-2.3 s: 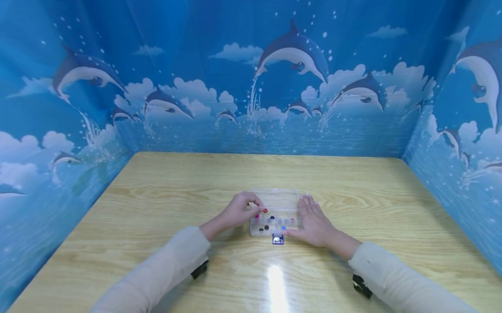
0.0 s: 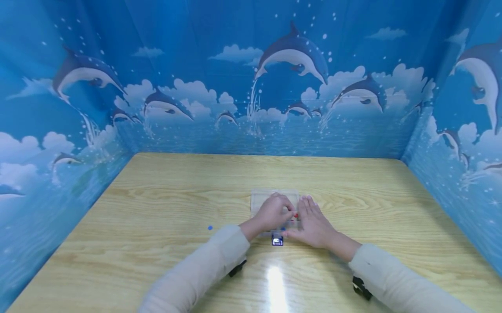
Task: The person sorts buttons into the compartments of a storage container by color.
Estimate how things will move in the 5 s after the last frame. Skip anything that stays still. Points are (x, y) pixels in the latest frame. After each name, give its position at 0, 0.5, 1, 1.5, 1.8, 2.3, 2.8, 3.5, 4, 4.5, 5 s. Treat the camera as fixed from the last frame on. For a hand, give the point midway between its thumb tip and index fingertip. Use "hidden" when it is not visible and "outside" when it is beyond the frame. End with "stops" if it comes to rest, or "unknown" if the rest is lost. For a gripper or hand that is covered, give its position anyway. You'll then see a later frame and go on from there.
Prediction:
left hand: (294, 214) (295, 215) (290, 214) (283, 213) (275, 214) (265, 215) (255, 217) (242, 219) (234, 218) (224, 220) (217, 222)

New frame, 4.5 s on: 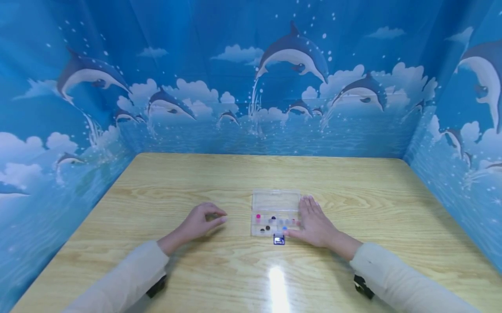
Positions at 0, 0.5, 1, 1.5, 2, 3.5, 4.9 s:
blue button: hidden hidden hidden hidden hidden (221, 226) (236, 218)
left hand: (225, 218) (218, 221) (214, 225) (212, 227) (211, 227) (219, 222) (235, 217)

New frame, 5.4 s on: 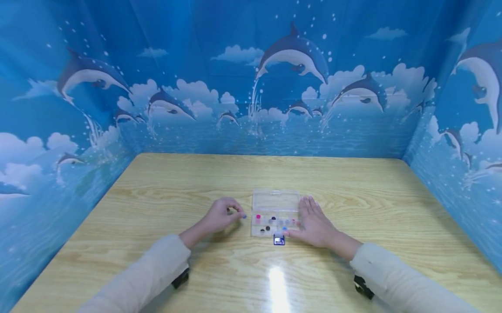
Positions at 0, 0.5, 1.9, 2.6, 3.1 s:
blue button: (244, 217) (254, 217) (281, 219) (292, 224) (290, 227)
left hand: (243, 215) (252, 215) (281, 220) (292, 224) unknown

